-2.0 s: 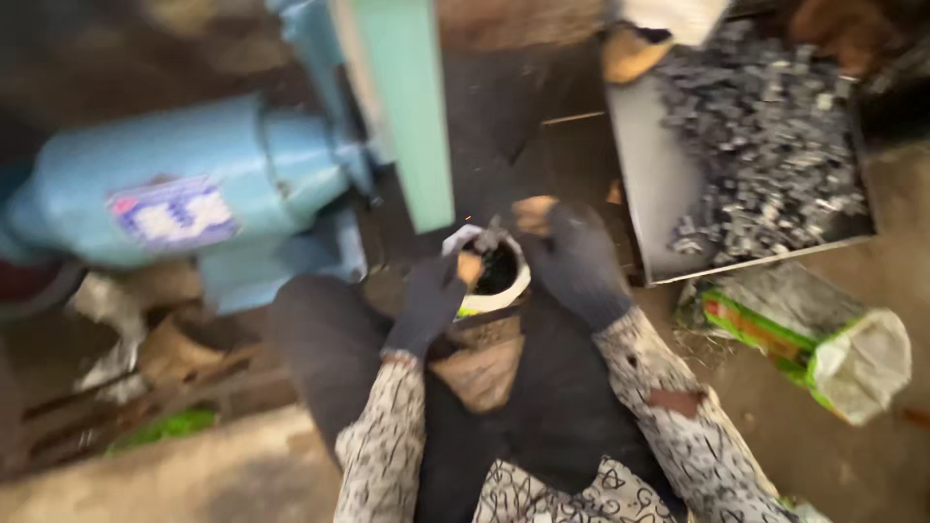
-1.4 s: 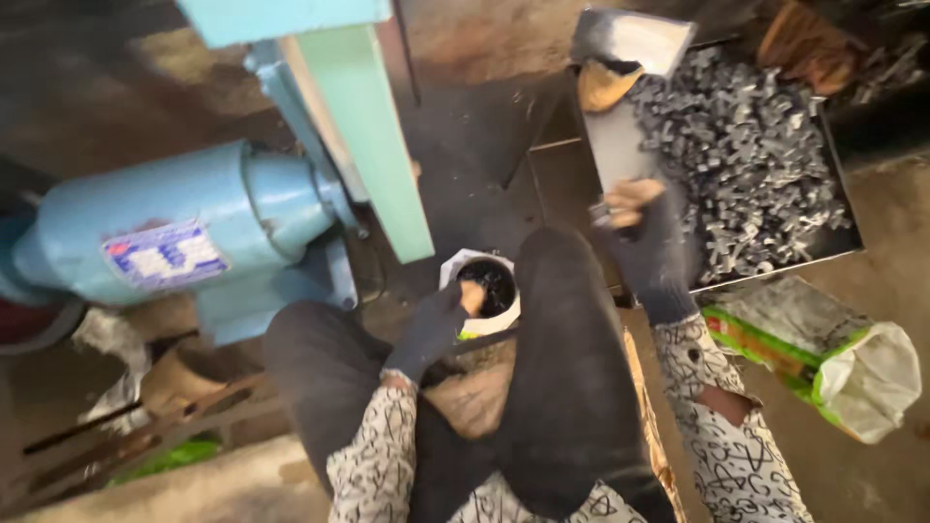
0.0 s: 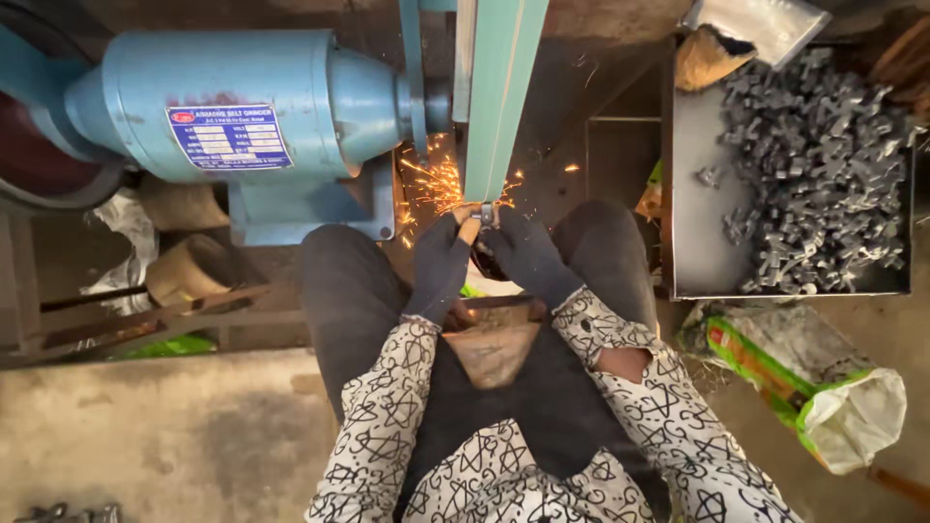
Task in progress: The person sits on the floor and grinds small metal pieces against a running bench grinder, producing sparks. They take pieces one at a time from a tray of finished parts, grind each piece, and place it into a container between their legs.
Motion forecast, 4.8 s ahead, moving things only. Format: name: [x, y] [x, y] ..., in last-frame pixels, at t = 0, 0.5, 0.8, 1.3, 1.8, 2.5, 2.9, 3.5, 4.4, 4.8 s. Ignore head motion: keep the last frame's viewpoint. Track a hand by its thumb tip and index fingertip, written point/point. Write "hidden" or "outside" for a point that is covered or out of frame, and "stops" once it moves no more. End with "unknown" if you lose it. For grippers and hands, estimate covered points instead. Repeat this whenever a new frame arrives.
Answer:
small metal piece: [485, 215] [495, 207] [486, 222] [485, 206] [507, 208] [494, 200] [505, 200] hidden hidden hidden
small metal piece: [708, 176] [708, 176] [708, 176] [708, 176] [708, 176] [708, 176] [708, 176] [619, 198] [480, 233] [484, 211]
left hand: [474, 222]/[480, 211] [479, 225]/[479, 221] [487, 230]/[489, 210] [472, 210]/[478, 208] [493, 216]/[487, 210] [480, 213]/[480, 213] [487, 212]/[490, 215] [526, 278]/[511, 275] [466, 220]/[475, 211] [471, 213]/[481, 214]
right hand: [485, 233]/[482, 217] [497, 220]/[490, 211] [498, 238]/[500, 219] [495, 214]/[490, 211] [516, 224]/[511, 215] [499, 206]/[497, 209] [512, 203]/[503, 199] [701, 175]/[706, 159] [476, 245]/[469, 252] [480, 230]/[479, 242]

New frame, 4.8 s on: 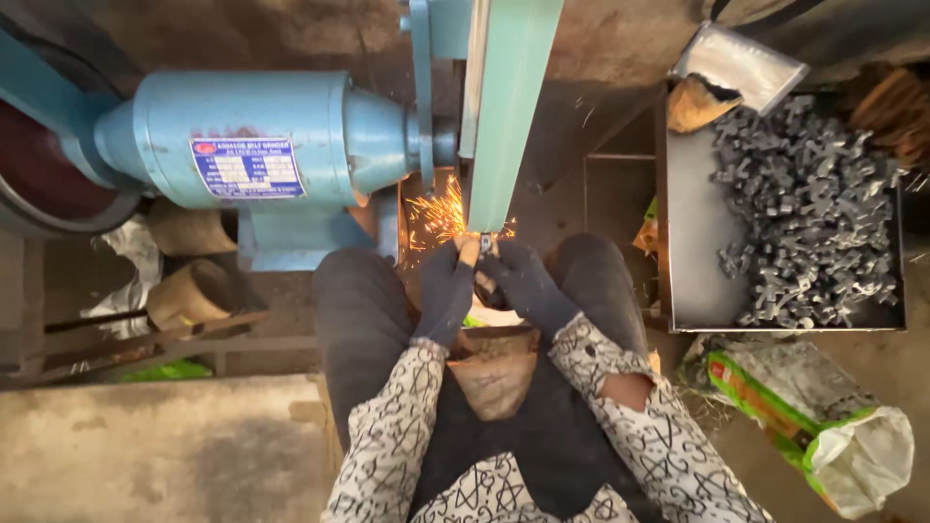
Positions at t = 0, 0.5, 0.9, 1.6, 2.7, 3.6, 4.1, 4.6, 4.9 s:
small metal piece: [487, 243] [496, 247] [500, 237] [495, 240] [495, 261] [525, 250] hidden hidden hidden
small metal piece: [727, 256] [727, 256] [727, 256] [727, 256] [727, 256] hidden hidden [465, 270] [474, 275]
left hand: [474, 244]/[484, 246] [473, 251]/[477, 247] [480, 256]/[480, 246] [476, 242]/[482, 242] [479, 260]/[472, 244] [495, 275]/[501, 272] [529, 299]/[522, 286] [455, 247]/[469, 239] [466, 260]/[472, 249]
right hand: [483, 261]/[482, 273] [494, 259]/[487, 255] [502, 253]/[497, 244] [500, 249]/[493, 250] [499, 263]/[492, 266] [559, 258]/[556, 252] [692, 258]/[706, 248] [500, 269]/[503, 266] [468, 290]/[469, 296]

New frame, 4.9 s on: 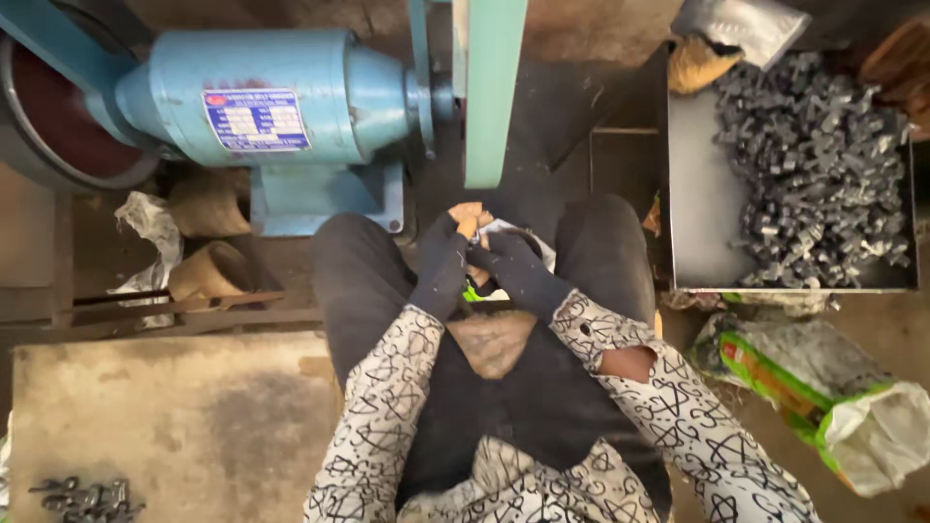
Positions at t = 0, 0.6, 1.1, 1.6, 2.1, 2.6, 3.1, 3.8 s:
small metal piece: [477, 240] [490, 211] [498, 202] [495, 211] [494, 202] [519, 209] [500, 219] [507, 194]
left hand: [467, 222]/[474, 212] [477, 215]/[487, 217] [481, 222]/[479, 222] [493, 224]/[496, 207] [478, 207]/[485, 210] [497, 223]/[497, 213] [483, 222]/[481, 207] [493, 208]/[499, 212]
right hand: [470, 252]/[471, 258] [484, 226]/[484, 228] [505, 217]/[501, 211] [506, 229]/[504, 214] [503, 211]/[500, 207] [523, 219]/[514, 216] [502, 226]/[498, 226] [516, 199]/[513, 198]

